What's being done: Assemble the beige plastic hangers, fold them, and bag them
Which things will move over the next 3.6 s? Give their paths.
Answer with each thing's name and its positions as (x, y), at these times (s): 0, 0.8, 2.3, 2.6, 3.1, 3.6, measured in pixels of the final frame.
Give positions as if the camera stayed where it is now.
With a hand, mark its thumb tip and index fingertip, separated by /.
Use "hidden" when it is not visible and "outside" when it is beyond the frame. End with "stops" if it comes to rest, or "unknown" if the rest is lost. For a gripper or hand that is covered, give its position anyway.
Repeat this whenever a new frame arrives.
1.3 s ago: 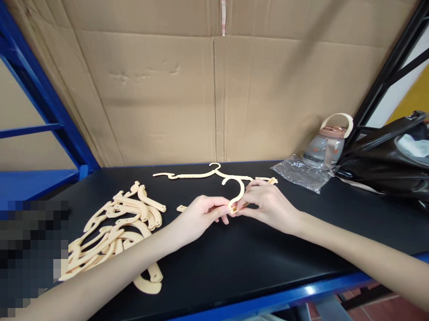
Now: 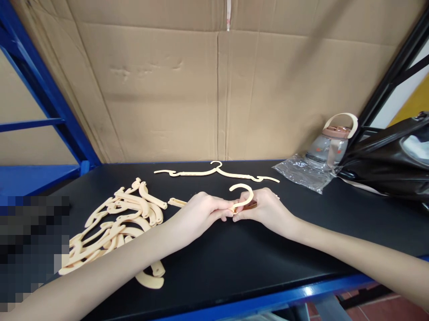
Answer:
beige plastic hanger body with hook: (236, 206) (235, 185) (247, 177) (246, 179) (256, 185) (264, 183)
left hand: (232, 211)/(237, 221) (229, 200)/(238, 186) (225, 200)/(222, 204) (225, 202)/(222, 206) (227, 208)/(228, 207) (191, 192)/(188, 190)
right hand: (232, 218)/(237, 218) (232, 193)/(237, 184) (255, 166)/(263, 155) (248, 186)/(244, 169) (233, 212)/(220, 193) (239, 202)/(225, 195)

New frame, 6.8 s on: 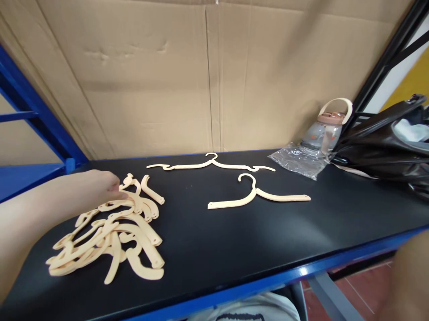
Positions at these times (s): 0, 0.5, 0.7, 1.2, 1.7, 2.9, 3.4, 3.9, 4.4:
beige plastic hanger body with hook: (255, 191) (255, 191) (255, 191) (255, 191) (253, 187) (269, 186) (269, 184) (268, 184) (266, 186)
beige notched hanger end piece: hidden hidden hidden (124, 211) (127, 206) (195, 213) (206, 205) (210, 210) (209, 218)
left hand: (136, 182)/(104, 202) (139, 196)/(114, 207) (138, 183)/(121, 207) (118, 215)/(123, 213) (134, 200)/(134, 197) (209, 204)/(201, 217) (212, 199)/(202, 213) (213, 207)/(205, 218) (212, 215)/(220, 215)

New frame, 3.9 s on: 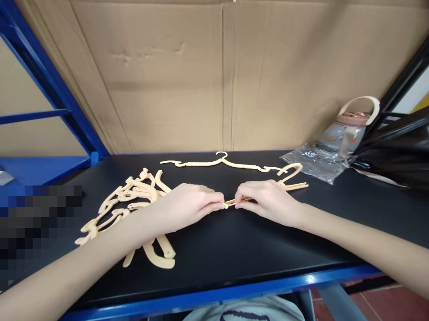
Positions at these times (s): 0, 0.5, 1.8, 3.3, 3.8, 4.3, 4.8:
beige plastic hanger body with hook: (279, 185) (277, 186) (280, 189) (279, 191) (272, 192) (266, 197) (266, 197)
beige notched hanger end piece: (220, 206) (218, 214) (220, 208) (207, 183) (201, 194) (197, 194) (195, 193)
beige notched hanger end piece: hidden hidden hidden hidden (143, 177) (144, 173) (157, 162)
left hand: (223, 204)/(214, 214) (221, 211)/(230, 212) (208, 206)/(212, 217) (182, 162)/(180, 170) (145, 169)/(157, 165) (145, 168)/(141, 172) (159, 162)/(155, 153)
right hand: (239, 202)/(241, 206) (237, 207)/(239, 212) (231, 207)/(237, 211) (238, 193)/(235, 190) (236, 198)/(223, 197) (229, 205)/(219, 202) (228, 207)/(219, 195)

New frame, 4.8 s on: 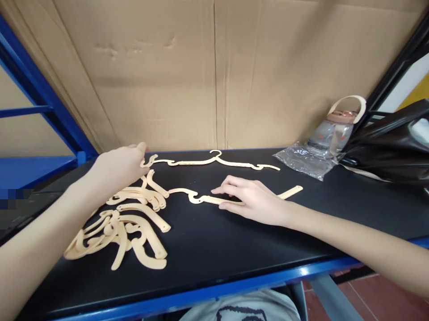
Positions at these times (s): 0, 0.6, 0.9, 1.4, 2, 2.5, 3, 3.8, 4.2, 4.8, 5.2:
beige plastic hanger body with hook: (258, 194) (257, 198) (257, 198) (258, 195) (247, 164) (233, 139) (206, 169) (171, 194) (168, 188) (162, 193) (161, 198)
beige notched hanger end piece: (188, 193) (182, 191) (179, 190) (196, 199) (149, 168) (140, 163) hidden hidden (90, 199) (85, 202) (81, 210)
beige notched hanger end piece: (147, 161) (224, 183) (225, 208) (255, 149) (258, 156) (269, 151) (234, 195) (241, 192) (247, 171) (249, 178) (248, 181)
left hand: (150, 162)/(146, 153) (219, 205)/(239, 204) (219, 209)/(230, 210) (211, 202)/(218, 185) (194, 173)/(200, 173) (182, 158)/(184, 159) (214, 189)/(227, 174) (215, 198)/(219, 201) (210, 188)/(212, 188) (206, 192)/(216, 189) (212, 195)/(224, 190)
right hand: (221, 206)/(212, 193) (236, 166)/(213, 169) (231, 200)/(209, 191) (254, 156)/(256, 161) (255, 160)/(258, 161) (258, 159)/(262, 170) (227, 205)/(240, 207) (233, 195)/(223, 178) (242, 173)/(238, 182) (238, 181)/(244, 192) (237, 186)/(239, 196)

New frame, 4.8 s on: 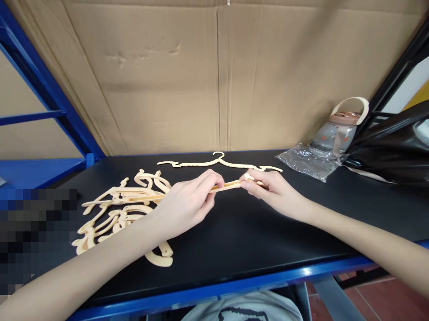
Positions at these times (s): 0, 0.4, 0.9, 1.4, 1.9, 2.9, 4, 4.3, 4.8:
beige plastic hanger body with hook: (169, 193) (168, 198) (171, 198) (171, 197) (174, 198) (177, 194) (222, 129) (220, 142) (218, 152)
beige notched hanger end piece: (99, 202) (96, 209) (97, 218) (99, 214) (98, 216) (107, 201) (163, 153) (165, 152) (167, 163)
beige notched hanger end piece: (252, 179) (251, 182) (246, 183) (242, 183) (240, 187) (241, 195) (276, 156) (268, 158) (268, 159)
left hand: (210, 193)/(220, 190) (216, 195)/(228, 191) (211, 196)/(230, 190) (207, 194)/(226, 188) (210, 198)/(228, 193) (211, 199)/(231, 199) (178, 157)/(173, 148) (176, 155)/(171, 152) (177, 166)/(168, 161)
right hand: (242, 182)/(247, 193) (240, 187)/(242, 197) (242, 185)/(244, 195) (244, 190)/(238, 188) (248, 192)/(245, 194) (244, 198)/(249, 204) (259, 158)/(268, 165) (256, 161)/(260, 164) (257, 161)/(261, 163)

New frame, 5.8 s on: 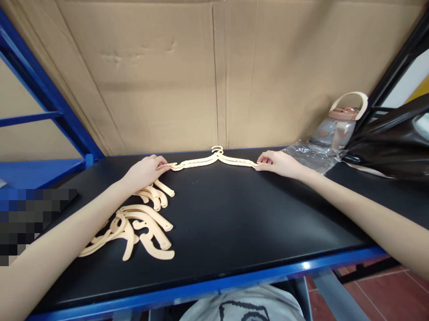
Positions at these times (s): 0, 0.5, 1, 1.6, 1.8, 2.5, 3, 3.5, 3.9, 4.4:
left hand: (171, 166)/(167, 168) (173, 169)/(173, 167) (181, 170)/(173, 168) (182, 170)/(177, 168) (182, 169)/(176, 168) (182, 169)/(174, 167) (179, 170)/(175, 171) (179, 170)/(175, 173) (179, 170)/(177, 168) (181, 167)/(176, 164)

